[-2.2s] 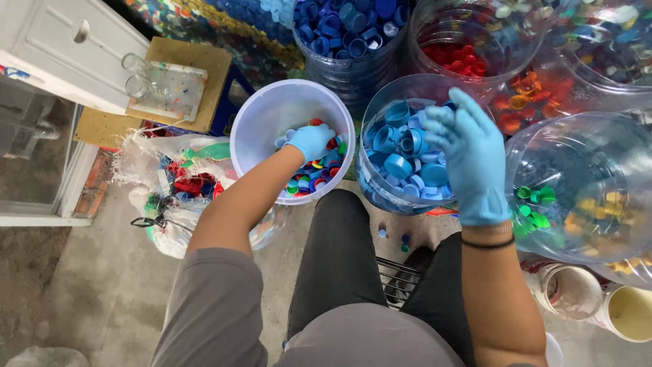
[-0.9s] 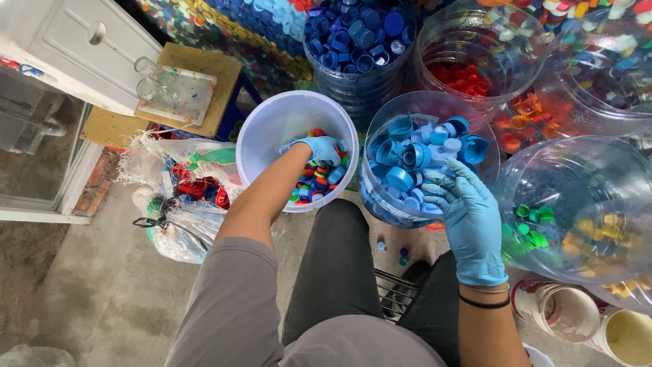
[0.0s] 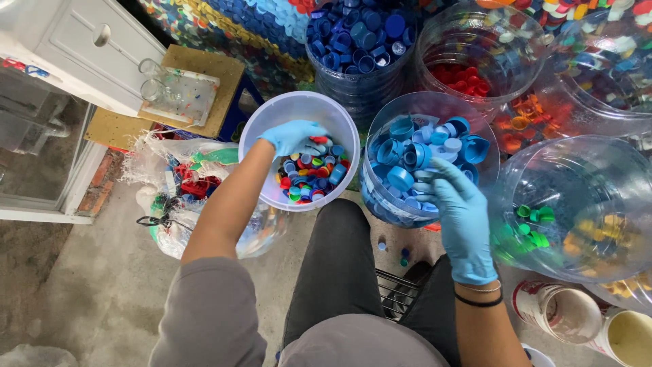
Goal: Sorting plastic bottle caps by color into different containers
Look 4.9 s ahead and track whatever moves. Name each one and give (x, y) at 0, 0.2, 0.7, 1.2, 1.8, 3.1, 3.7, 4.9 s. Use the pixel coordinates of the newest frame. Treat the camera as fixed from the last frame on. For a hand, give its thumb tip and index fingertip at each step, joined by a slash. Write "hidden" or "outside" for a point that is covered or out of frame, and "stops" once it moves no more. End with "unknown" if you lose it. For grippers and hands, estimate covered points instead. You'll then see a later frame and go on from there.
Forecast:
red bottle cap: (319, 140) (305, 131) (313, 138) (321, 142) (451, 69) hidden hidden hidden
small yellow bottle cap: hidden hidden hidden (315, 131) (323, 140) (550, 165) outside hidden
red bottle cap: hidden hidden hidden hidden (317, 150) (347, 171) (408, 195) (436, 227)
left hand: (327, 132)/(323, 126) (309, 119)/(317, 122) (310, 122)/(312, 126) (310, 119)/(324, 126) (320, 137)/(335, 135) (349, 158)/(367, 160) (408, 172)/(420, 201) (421, 203)/(445, 225)
right hand: (437, 180)/(433, 158) (362, 184)/(372, 151) (311, 147)/(311, 124) (319, 147)/(322, 130) (448, 73)/(454, 72) (533, 169)/(539, 158) outside (425, 227)/(434, 213)

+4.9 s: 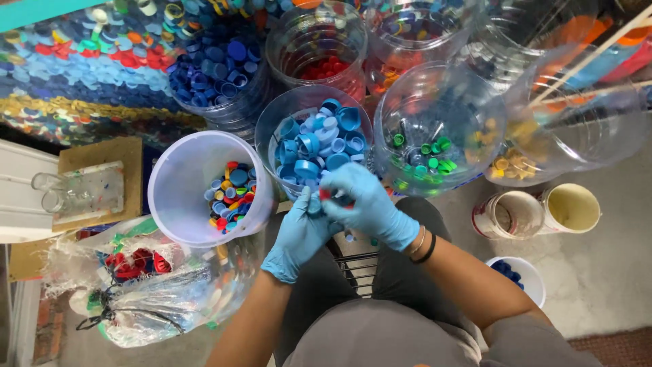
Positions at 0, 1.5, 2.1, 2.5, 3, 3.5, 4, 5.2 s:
left hand: (308, 181)/(333, 189) (220, 216)/(221, 202) (225, 189)/(218, 188) (230, 195)/(222, 196) (225, 200)/(221, 198) (209, 185)/(209, 190) (284, 190)/(294, 187) (268, 213)/(242, 194)
right hand: (319, 199)/(316, 183) (321, 147)/(310, 120) (314, 199)/(305, 183) (320, 195)/(314, 179) (322, 196)/(317, 180) (322, 201)/(314, 184) (264, 193)/(259, 173) (311, 153)/(303, 123)

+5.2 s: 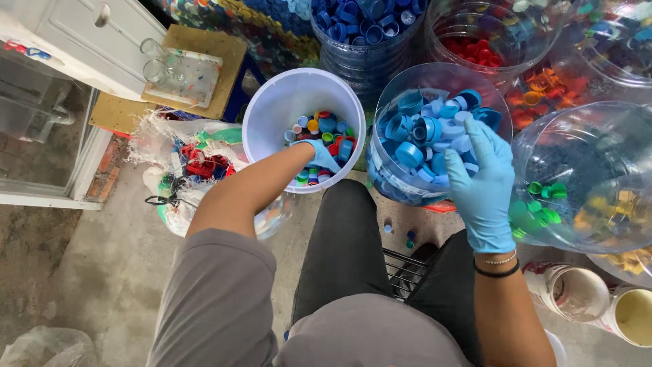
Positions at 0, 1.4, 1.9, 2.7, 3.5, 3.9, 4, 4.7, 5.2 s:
dark blue bottle cap: hidden (317, 121) (320, 126) (326, 133) hidden hidden hidden hidden hidden
large teal-blue cap: hidden hidden (319, 117) (303, 113) (292, 123) (299, 130) (300, 131) (321, 140) (448, 139)
left hand: (343, 178)/(322, 146) (309, 126)/(312, 118) (332, 123)/(324, 102) (296, 92)/(308, 108) (266, 105)/(304, 119) (268, 114)/(315, 124) (269, 115)/(315, 125) (301, 109)/(332, 119) (356, 140)/(372, 135)
right hand: (450, 153)/(466, 118) (311, 126)/(315, 105) (336, 98)/(318, 109) (330, 112)/(315, 113) (386, 23)/(366, 15) outside outside (318, 158)/(308, 122) (433, 147)/(454, 96)

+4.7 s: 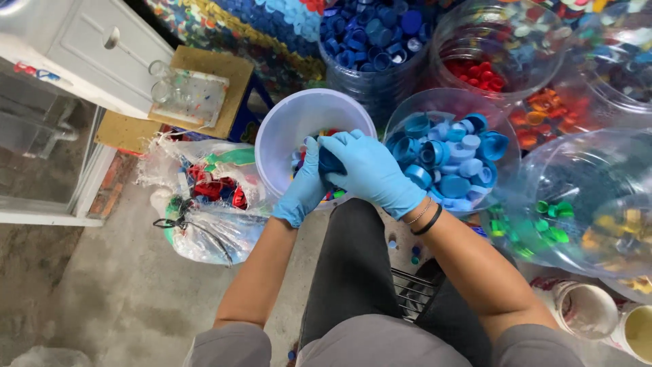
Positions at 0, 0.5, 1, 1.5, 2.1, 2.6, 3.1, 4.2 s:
large teal-blue cap: (331, 160) (458, 159) hidden hidden hidden hidden hidden hidden
wide light blue lid: (333, 158) (333, 158) (333, 158) (333, 158) (340, 151) (348, 142) (446, 156) (432, 190)
left hand: (312, 130)/(341, 138) (366, 159)/(381, 154) (411, 170)/(414, 150) (325, 149)/(326, 140) (346, 165)/(343, 145) (355, 160)/(362, 125) (380, 128)/(394, 89) (340, 149)/(339, 135)
right hand: (329, 177)/(319, 142) (443, 166)/(464, 118) (407, 172)/(411, 155) (489, 61)/(506, 34) (424, 180)/(428, 154) (404, 187)/(410, 166) (453, 164)/(453, 143) (487, 184)/(485, 161)

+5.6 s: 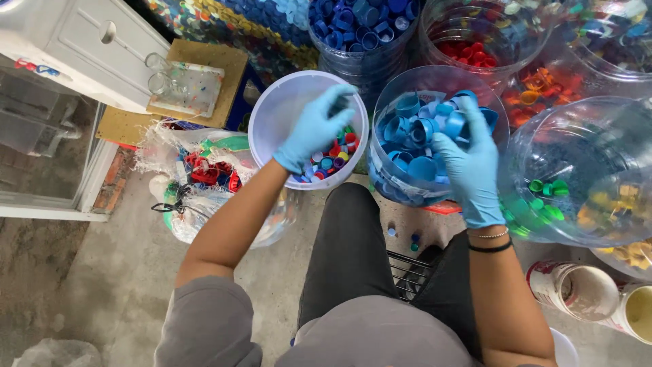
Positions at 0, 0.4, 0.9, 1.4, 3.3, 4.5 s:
deep light blue cap: (454, 124) (437, 145) stops
left hand: (352, 119)/(354, 92) (320, 155)/(320, 151) (324, 143)/(320, 140) (322, 144)/(325, 140) unknown
right hand: (434, 135)/(465, 97) (448, 153)/(464, 121) (444, 161)/(455, 135) (445, 165)/(454, 139) (456, 168)/(463, 146) (447, 168)/(452, 147)

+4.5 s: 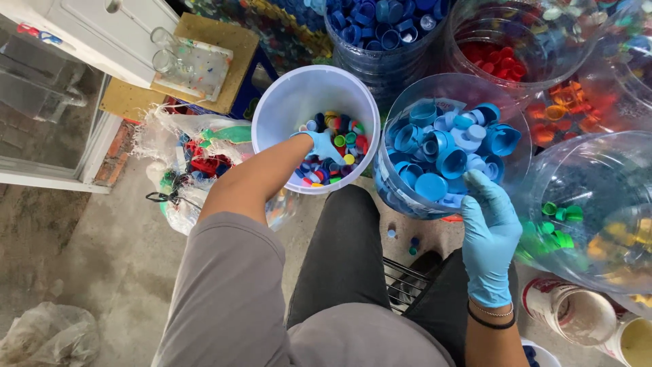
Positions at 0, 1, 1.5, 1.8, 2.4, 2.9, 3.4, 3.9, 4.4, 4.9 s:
bunch of nested blue and red caps: hidden (321, 134) (305, 128) (310, 135) (314, 135) (314, 134) (324, 134) (324, 141) (320, 139) (325, 142)
left hand: (342, 166)/(330, 137) (334, 136)/(338, 126) (313, 124)/(321, 108) (315, 129)/(325, 113) (303, 115)/(326, 111) (301, 112)/(312, 104) (328, 126)/(328, 112) (309, 113)/(314, 97) (300, 113)/(315, 130) (309, 116)/(322, 131)
right hand: (463, 198)/(472, 176) (428, 186)/(436, 162) (332, 140)/(337, 108) (329, 129)/(329, 104) (347, 132)/(348, 115) (325, 141)/(327, 117) (338, 115)/(325, 121) (333, 123)/(325, 124) stops

